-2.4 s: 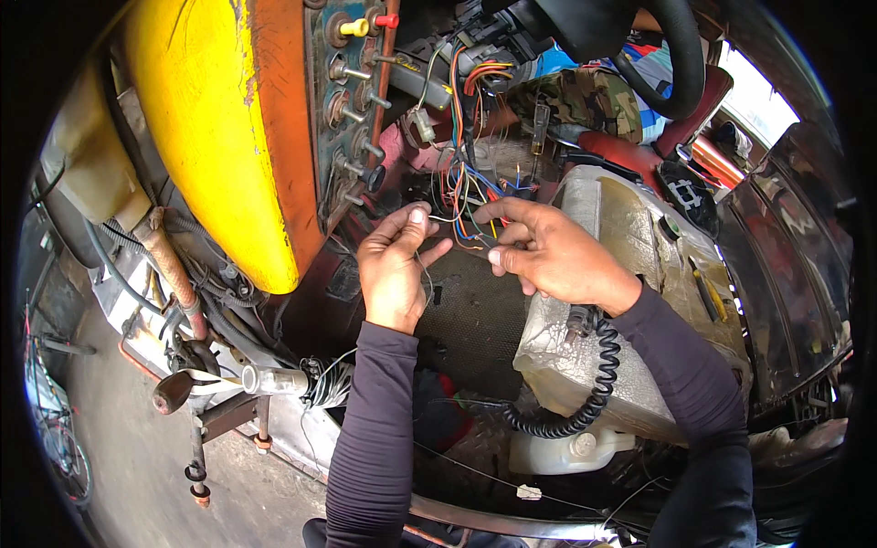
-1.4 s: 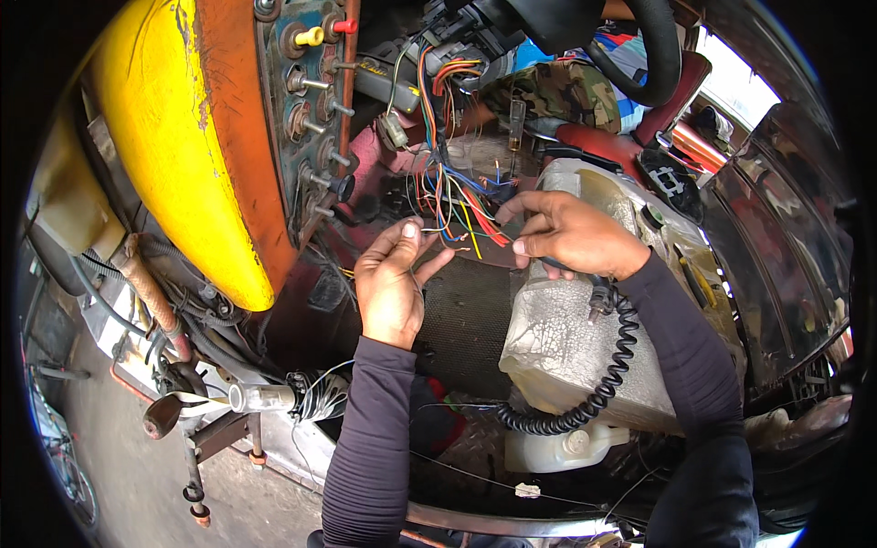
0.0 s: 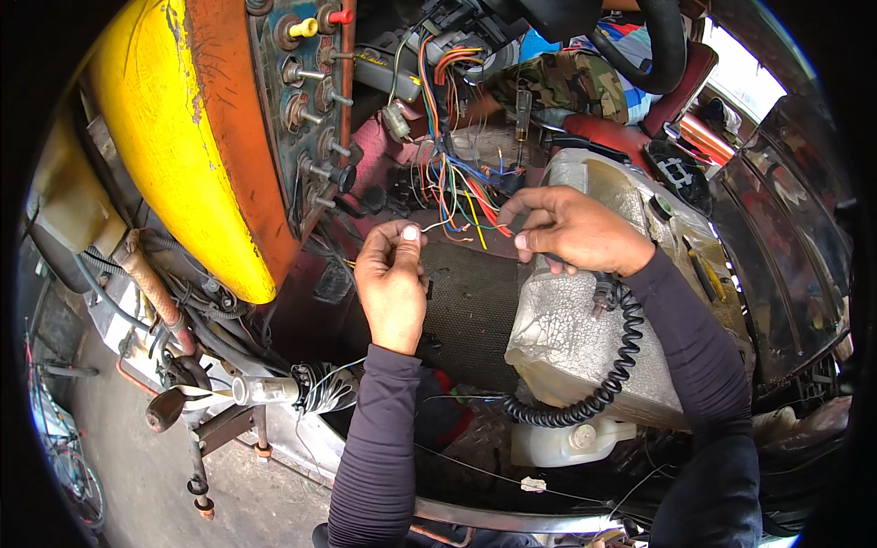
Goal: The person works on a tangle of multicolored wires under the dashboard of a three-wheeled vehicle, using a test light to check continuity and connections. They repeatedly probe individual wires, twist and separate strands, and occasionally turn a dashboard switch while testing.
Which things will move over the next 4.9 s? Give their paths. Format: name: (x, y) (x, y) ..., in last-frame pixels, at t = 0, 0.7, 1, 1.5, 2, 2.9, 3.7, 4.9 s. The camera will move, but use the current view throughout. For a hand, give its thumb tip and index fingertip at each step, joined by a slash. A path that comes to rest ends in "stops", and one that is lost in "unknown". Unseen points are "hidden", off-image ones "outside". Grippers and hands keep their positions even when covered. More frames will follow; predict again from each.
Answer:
test light with coiled black cord: (592, 281) (567, 277) (629, 212) (645, 224) (666, 234) stops
thin pale lead wire: (425, 295) (357, 357) (357, 364) (354, 371) (358, 369) (356, 338) (343, 353) (351, 348)
bundle of multicolored wires: (460, 196) (452, 190) (459, 194) (460, 192) (462, 193) (458, 180) (459, 172) (466, 170)
left hand: (411, 228)/(418, 230) (414, 227)/(420, 220) (402, 225)/(407, 212) (412, 224)/(416, 225) (424, 231)/(438, 229) (449, 205)/(453, 197) (478, 204)/(483, 208) (474, 205)/(478, 195)
right hand: (520, 244)/(503, 226) (507, 255)/(492, 227) (595, 191)/(588, 162) (609, 191)/(608, 159) (523, 214)/(516, 193) (500, 208)/(496, 196) (504, 207)/(494, 191) (513, 216)/(503, 191)

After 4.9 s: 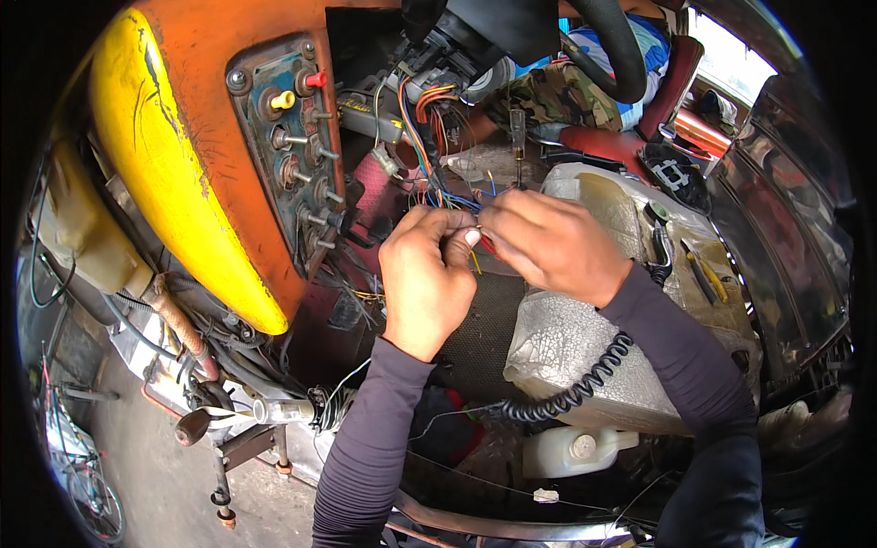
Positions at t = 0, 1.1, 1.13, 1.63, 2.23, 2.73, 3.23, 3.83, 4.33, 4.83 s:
test light with coiled black cord: (662, 244) (589, 243) (577, 251) (565, 274) (561, 271) (560, 269) (563, 267) (581, 288) stops
thin pale lead wire: (356, 371) (417, 323) (419, 323) (412, 323) (404, 322) (342, 388) (407, 317) (413, 325) stops
bundle of multicolored wires: (452, 203) (452, 225) stops
black stalk switch lever: (422, 11) (422, 11) (422, 11) (422, 11) (422, 11) (422, 11) (422, 11) (425, 16) (428, 21) (425, 30)
left hand: (462, 235)/(465, 225) (405, 239)/(410, 217) (408, 243)/(414, 221) (430, 279)/(434, 240) (389, 234)/(407, 246) (402, 219)/(419, 239) (423, 235)/(423, 239) (397, 174)/(370, 139) outside (429, 8)/outside
right hand: (497, 243)/(485, 220) (575, 210)/(553, 197) (562, 217)/(543, 207) (524, 248)/(527, 259) (522, 252)/(509, 252) (523, 251)/(512, 254) (519, 241)/(510, 251) (510, 265)/(487, 223) (506, 266)/(484, 232) (504, 265)/(482, 235)

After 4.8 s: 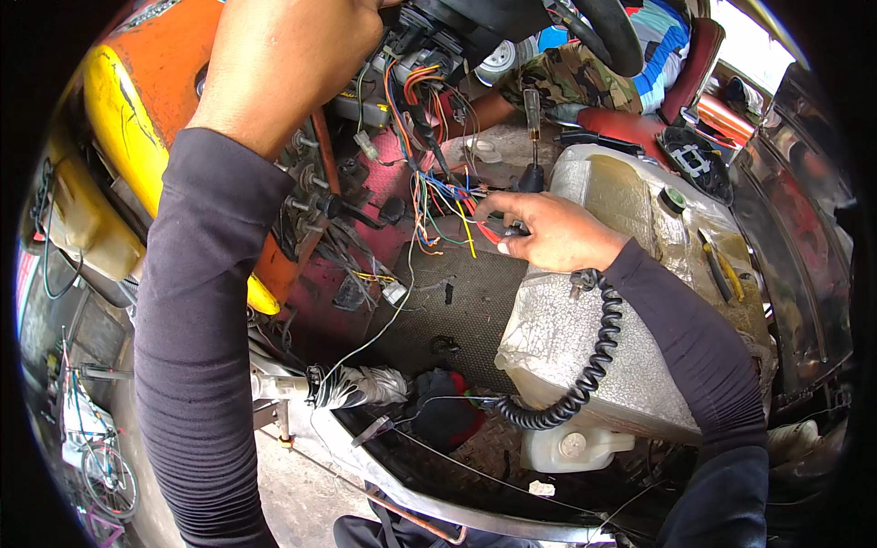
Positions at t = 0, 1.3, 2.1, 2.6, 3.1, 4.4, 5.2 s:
test light with coiled black cord: (578, 275) (580, 275) (579, 275) (578, 275) (578, 274) (519, 272) (500, 236)
thin pale lead wire: (400, 310) (400, 310) (400, 310) (400, 310) (400, 310) (335, 364) (347, 358)
bundle of multicolored wires: (447, 203) (447, 203) (447, 203) (447, 203) (447, 203) (432, 197) (437, 179)
black stalk switch lever: (392, 14) (397, 16) (398, 9) outside stops
left hand: outside (392, 5)/outside (394, 2)/outside (404, 11)/outside (386, 7)/outside (422, 241)/(422, 231) (425, 234)/(423, 211)
right hand: (504, 249)/(482, 217) (506, 248)/(486, 223) (509, 249)/(485, 221) (503, 250)/(484, 225) (506, 251)/(486, 224) (444, 245)/(428, 223) (444, 223)/(447, 224)

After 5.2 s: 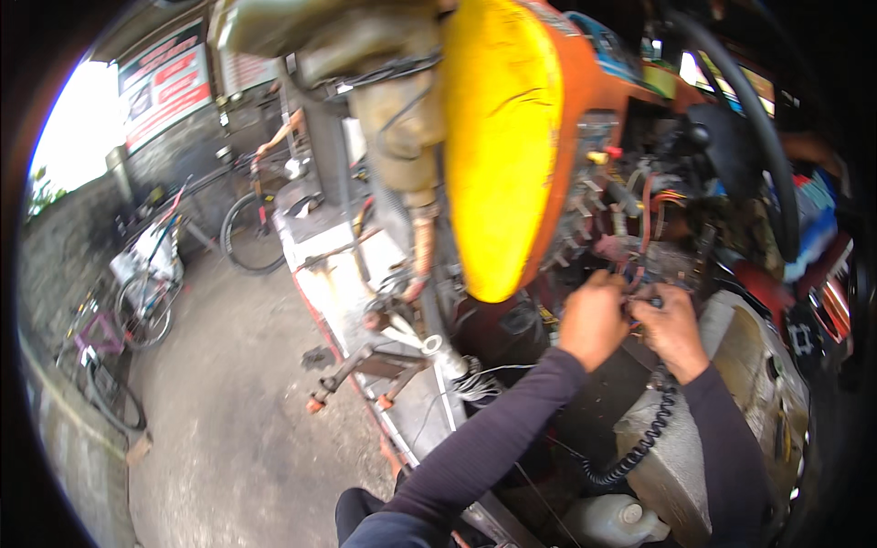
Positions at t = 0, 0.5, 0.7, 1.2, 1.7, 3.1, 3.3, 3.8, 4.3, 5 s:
test light with coiled black cord: (663, 336) (664, 353) (664, 358) (665, 363) (684, 367) (734, 352) (753, 294) (736, 193) (732, 198) (690, 378)
thin pale lead wire: (510, 366) (561, 364) (500, 376) (527, 366) (503, 374) (498, 369) (505, 364) (513, 361) stops
bundle of multicolored wires: (637, 271) (630, 285) (631, 281) (632, 278) (636, 291) stops
left hand: (613, 307)/(620, 290) (575, 295)/(580, 284) (624, 305)/(623, 301) (621, 293)/(616, 293) (608, 294)/(611, 294) (599, 287)/(604, 283) (615, 291)/(616, 269) (623, 295)/(622, 295) (610, 294)/(610, 292) (610, 296)/(609, 296)
right hand: (633, 307)/(633, 308) (631, 300)/(632, 303) (631, 303)/(631, 306) (635, 306)/(638, 311) (652, 313)/(651, 312) (697, 297)/(696, 275) (725, 237)/(735, 200) (689, 162)/(708, 120) (694, 155)/(714, 129) (647, 315)/(649, 299)

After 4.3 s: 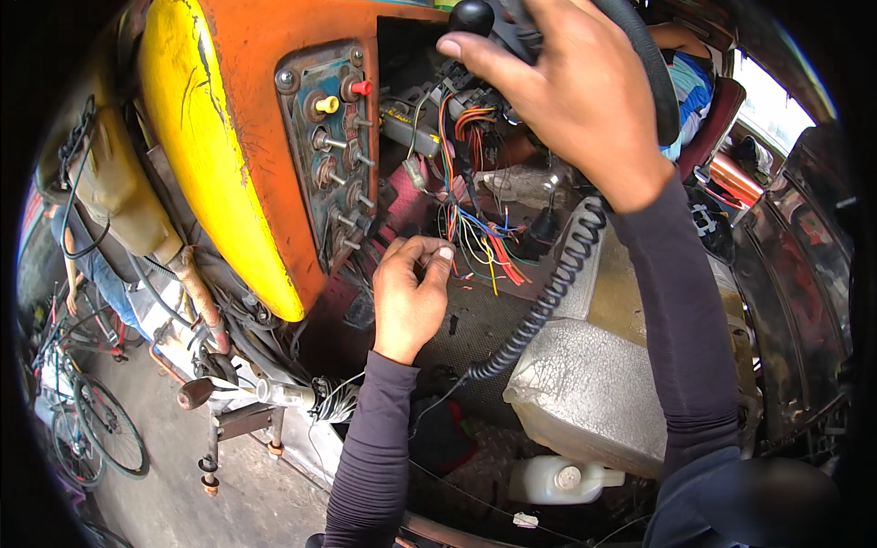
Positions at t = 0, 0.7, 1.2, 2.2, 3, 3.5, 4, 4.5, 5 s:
test light with coiled black cord: (555, 82) (576, 313) (571, 307) (581, 306) (589, 294) (582, 292) (603, 272) (534, 56) (585, 297)
black stalk switch lever: (470, 19) hidden hidden hidden hidden hidden (493, 33) (478, 23) (453, 48)
left hand: (442, 253)/(442, 249) (441, 256)/(441, 255) (440, 257)/(441, 255) (439, 257)/(439, 257) (428, 253)/(429, 255) stops
right hand: (475, 44)/(503, 2) (494, 261)/(493, 241) (488, 261)/(481, 244) (492, 261)/(483, 245) (530, 284)/(508, 260) (524, 284)/(508, 264) (536, 257)/(525, 219) (450, 37)/outside (540, 281)/(529, 254)

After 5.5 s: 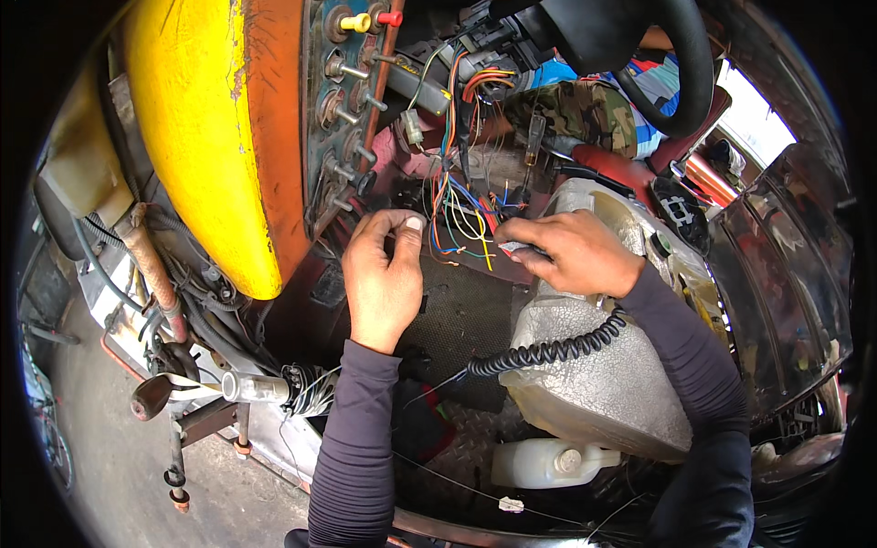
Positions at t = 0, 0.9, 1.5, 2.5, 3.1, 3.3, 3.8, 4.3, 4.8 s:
test light with coiled black cord: (569, 274) (575, 291) (572, 286) (575, 287) (572, 273) (579, 278) stops
right hand: (522, 262)/(505, 237) (494, 230)/(485, 213) (491, 229)/(476, 212) (494, 230)/(485, 223) stops

